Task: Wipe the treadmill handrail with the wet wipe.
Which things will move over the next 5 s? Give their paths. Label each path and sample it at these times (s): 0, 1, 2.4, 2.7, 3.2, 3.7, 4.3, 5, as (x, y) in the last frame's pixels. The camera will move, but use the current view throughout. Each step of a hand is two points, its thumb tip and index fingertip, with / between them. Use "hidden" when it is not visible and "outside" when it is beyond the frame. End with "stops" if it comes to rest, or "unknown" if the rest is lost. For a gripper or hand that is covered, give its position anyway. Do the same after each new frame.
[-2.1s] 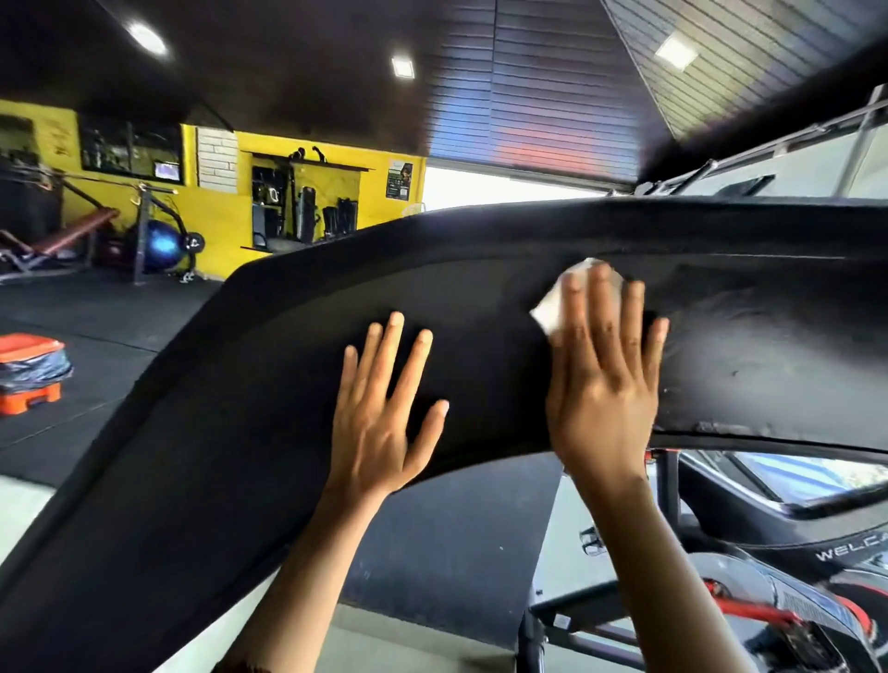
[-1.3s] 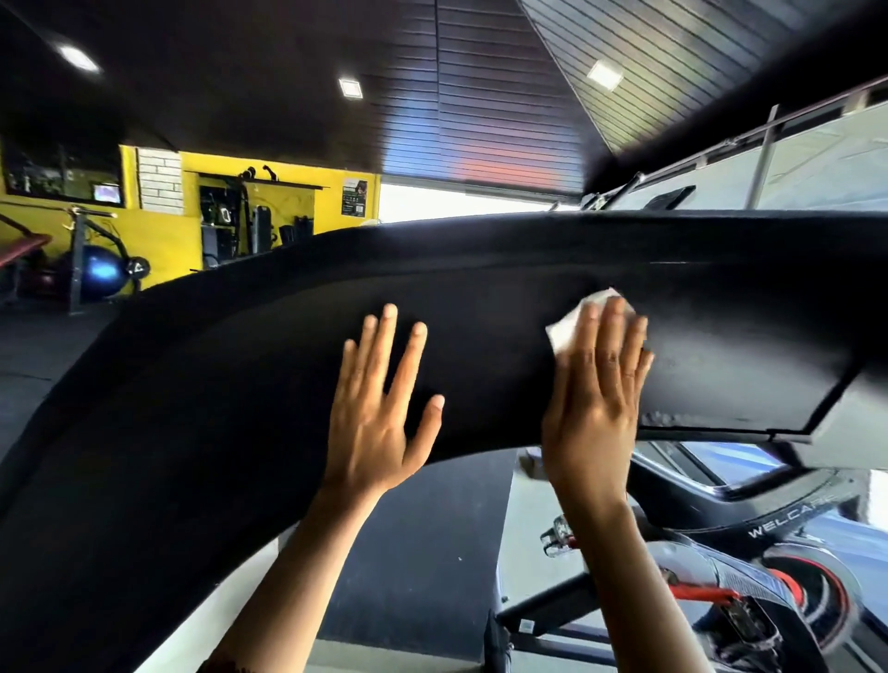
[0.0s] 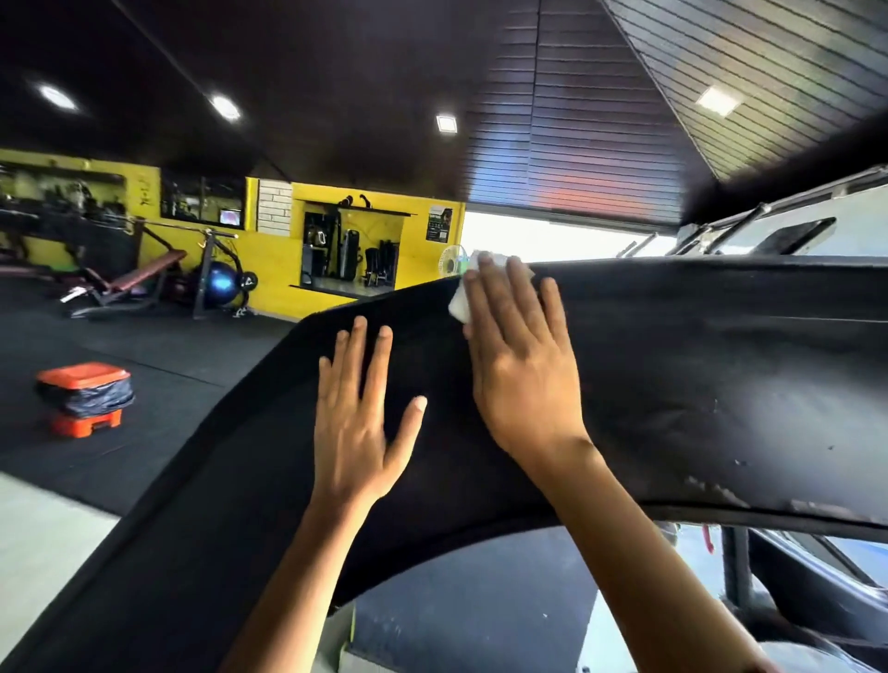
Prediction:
white wet wipe: (483, 284) (422, 431) (340, 493) (325, 402) (460, 362) (445, 349) (360, 316) (235, 388)
left hand: (420, 385)/(378, 321) (391, 470)/(354, 412) (282, 504)/(249, 458) (279, 498)/(247, 453) (330, 453)/(295, 405) (342, 421)/(305, 364) (287, 411)/(251, 367) (229, 473)/(189, 432)
right hand: (482, 322)/(483, 268) (442, 466)/(419, 416) (368, 513)/(339, 474) (344, 439)/(321, 394) (458, 390)/(457, 341) (479, 367)/(463, 324) (358, 345)/(362, 296) (240, 414)/(234, 364)

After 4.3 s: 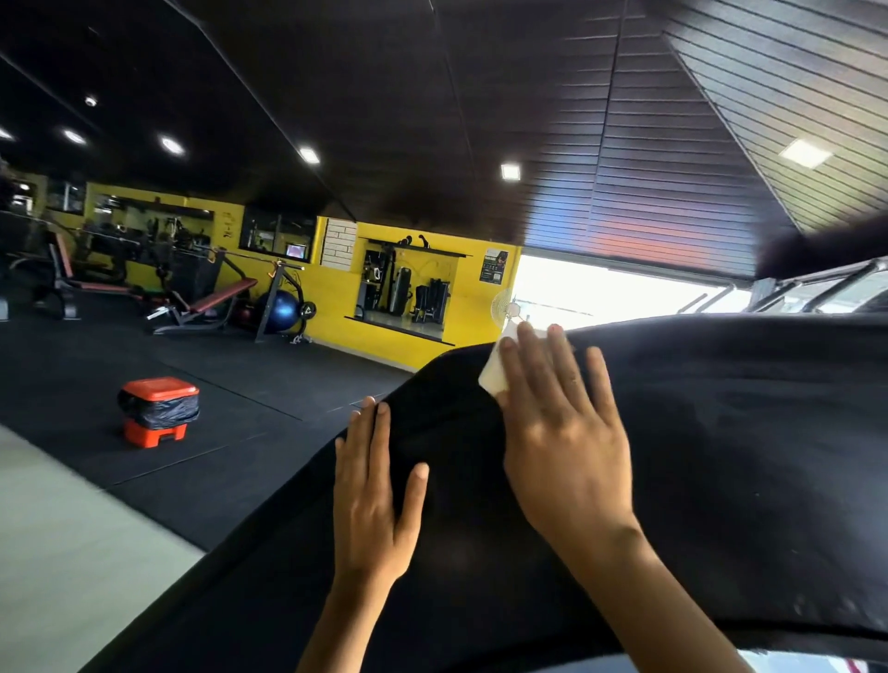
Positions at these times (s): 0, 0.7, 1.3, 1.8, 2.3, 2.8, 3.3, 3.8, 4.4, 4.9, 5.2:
white wet wipe: (512, 359) (358, 426) (395, 477) (444, 491) (486, 549) (660, 531) (693, 483) (770, 509) outside outside outside
left hand: (417, 458)/(377, 404) (341, 519)/(302, 468) (360, 546)/(312, 493) (389, 624)/(343, 560) (422, 653)/(372, 590) (515, 597)/(466, 530) (555, 513)/(504, 443) (710, 519)/(659, 432) (819, 546)/(771, 447) (885, 529)/(825, 424) outside
right hand: (511, 393)/(512, 338) (363, 455)/(358, 399) (408, 527)/(384, 461) (450, 541)/(435, 482) (508, 598)/(478, 531) (638, 591)/(642, 517) (691, 525)/(701, 458) (804, 561)/(807, 487) outside outside outside

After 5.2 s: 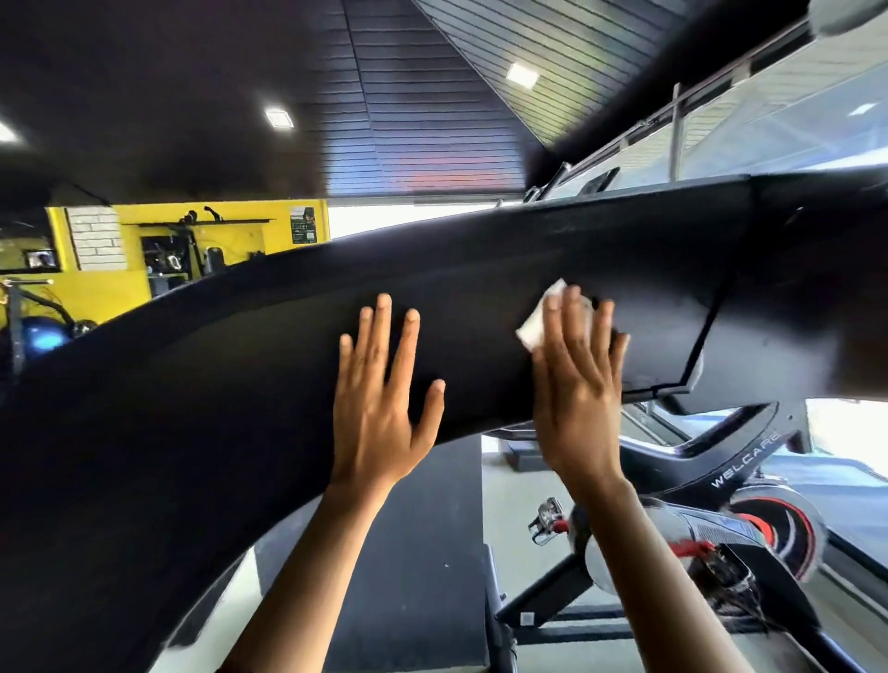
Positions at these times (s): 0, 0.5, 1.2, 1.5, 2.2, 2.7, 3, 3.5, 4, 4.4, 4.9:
white wet wipe: (552, 316) (588, 272) (657, 360) (695, 306) (793, 327) (738, 297) (846, 72) outside hidden hidden hidden
left hand: (440, 371)/(411, 309) (537, 348)/(508, 280) (578, 352)/(563, 281) (578, 354)/(565, 283) (647, 365)/(650, 300) (677, 277)/(655, 275) (733, 109)/(732, 113) (882, 6)/outside unknown
right hand: (534, 360)/(540, 306) (585, 298)/(596, 248) (645, 389)/(685, 342) (678, 334)/(718, 289) (752, 347)/(800, 330) (756, 308)/(733, 317) (815, 52)/(810, 76) outside unknown

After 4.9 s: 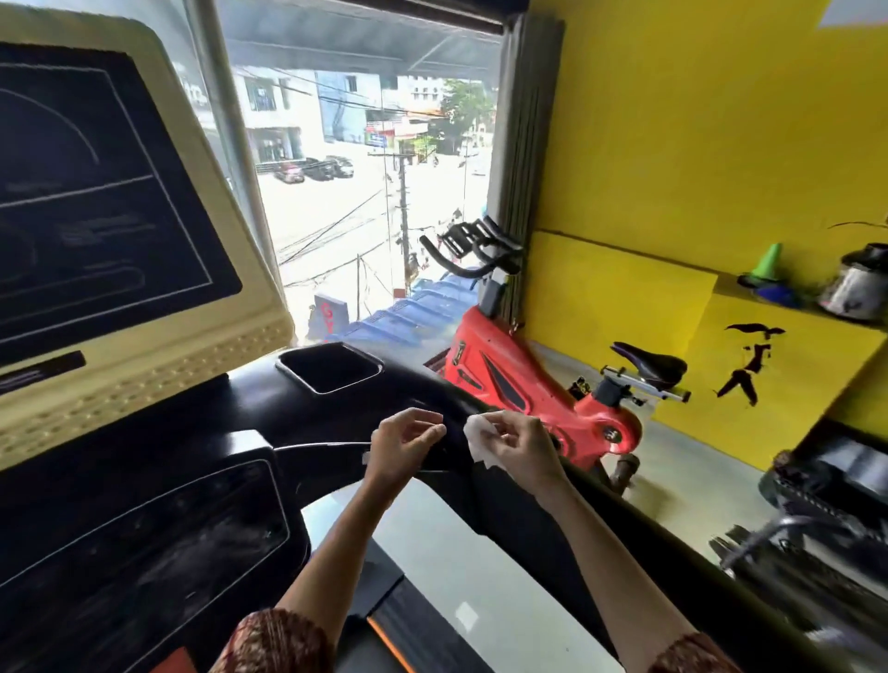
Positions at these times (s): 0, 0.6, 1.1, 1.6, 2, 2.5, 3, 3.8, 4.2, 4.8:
white wet wipe: (483, 438) (449, 391) (488, 421) (613, 508) (701, 585) (814, 657) outside outside outside outside
left hand: (442, 433)/(443, 425) (414, 394)/(418, 377) (429, 399)/(433, 383) (503, 433)/(503, 423) (573, 495)/(574, 474) (656, 562)/(652, 531) (717, 618)/(711, 580) outside outside outside
right hand: (478, 429)/(475, 429) (447, 406)/(445, 395) (484, 429)/(487, 411) (611, 517)/(625, 501) (706, 606)/(718, 574) (812, 661)/(820, 644) outside outside outside outside

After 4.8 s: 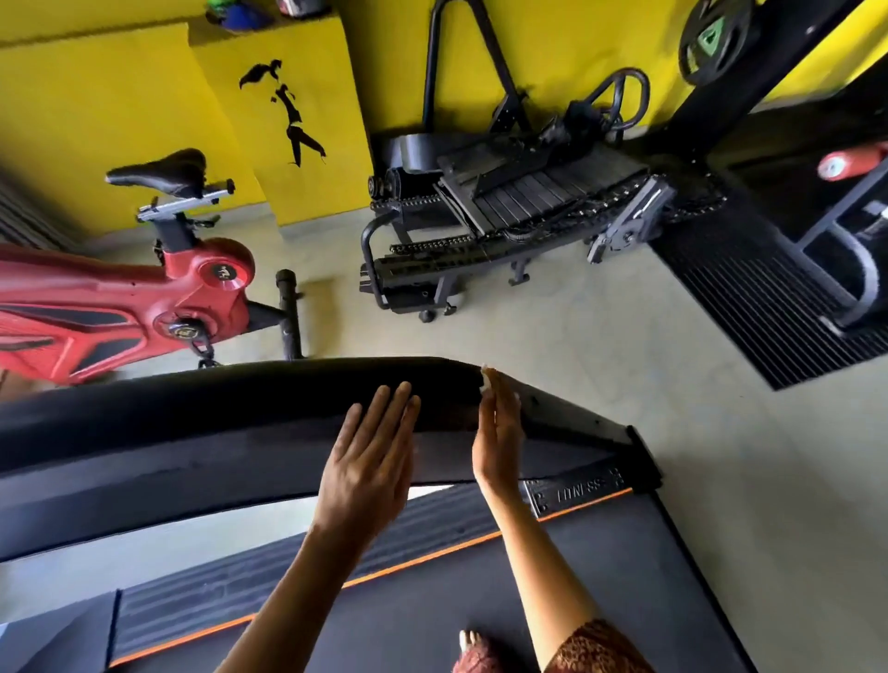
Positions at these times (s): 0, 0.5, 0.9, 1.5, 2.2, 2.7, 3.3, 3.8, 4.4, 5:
white wet wipe: (486, 380) (494, 402) (480, 417) (453, 454) (422, 478) (414, 460) (387, 485) (369, 475) (402, 436) (443, 429)
left hand: (405, 433)/(409, 395) (413, 426)/(406, 404) (413, 437)/(405, 413) (399, 460)/(391, 438) (387, 479)/(381, 461) (354, 491)/(337, 482) (336, 492)/(311, 487) (332, 487)/(300, 471) (356, 472)/(327, 455) (372, 466)/(348, 447)
right hand: (489, 387)/(483, 367) (491, 425)/(497, 391) (459, 430)/(474, 398) (450, 463)/(458, 445) (415, 484)/(409, 466) (404, 475)/(406, 448) (379, 490)/(363, 476) (367, 484)/(346, 471) (395, 448)/(391, 429) (432, 437)/(436, 425)

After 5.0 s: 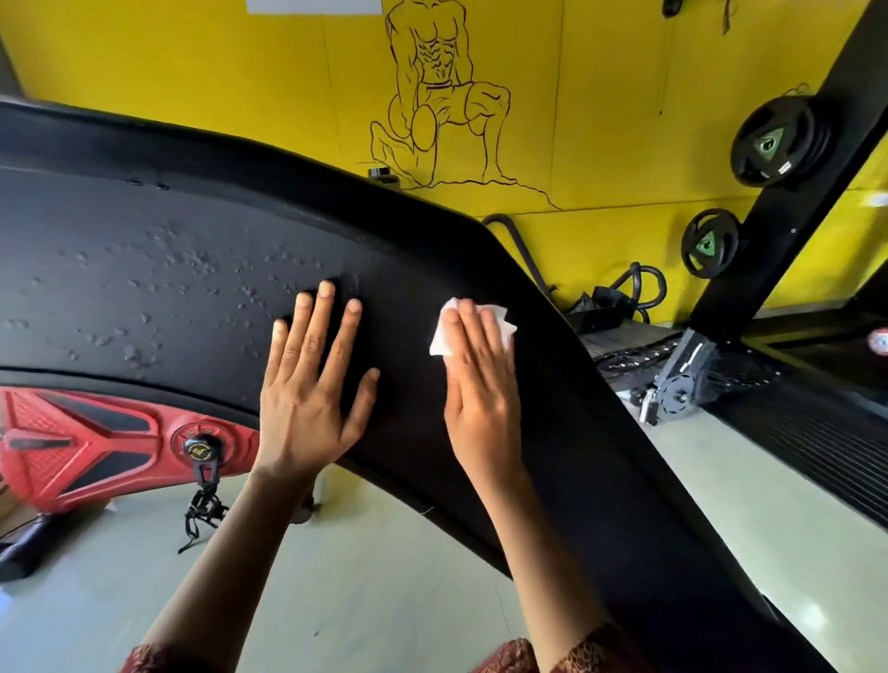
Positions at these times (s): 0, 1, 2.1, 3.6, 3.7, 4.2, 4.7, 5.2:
white wet wipe: (472, 327) (392, 221) (201, 256) (328, 404) (264, 406) (112, 326) (94, 234) (224, 235)
left hand: (370, 359)/(344, 297) (269, 289)/(226, 214) (161, 346)/(108, 280) (195, 412)/(155, 350) (174, 409)/(130, 344) (43, 356)/outside (16, 329)/outside (55, 299)/outside
right hand: (456, 352)/(462, 310) (369, 248)/(382, 202) (200, 300)/(180, 243) (315, 426)/(316, 376) (240, 425)/(230, 375) (122, 354)/(77, 298) (127, 280)/(82, 208) (229, 277)/(210, 208)

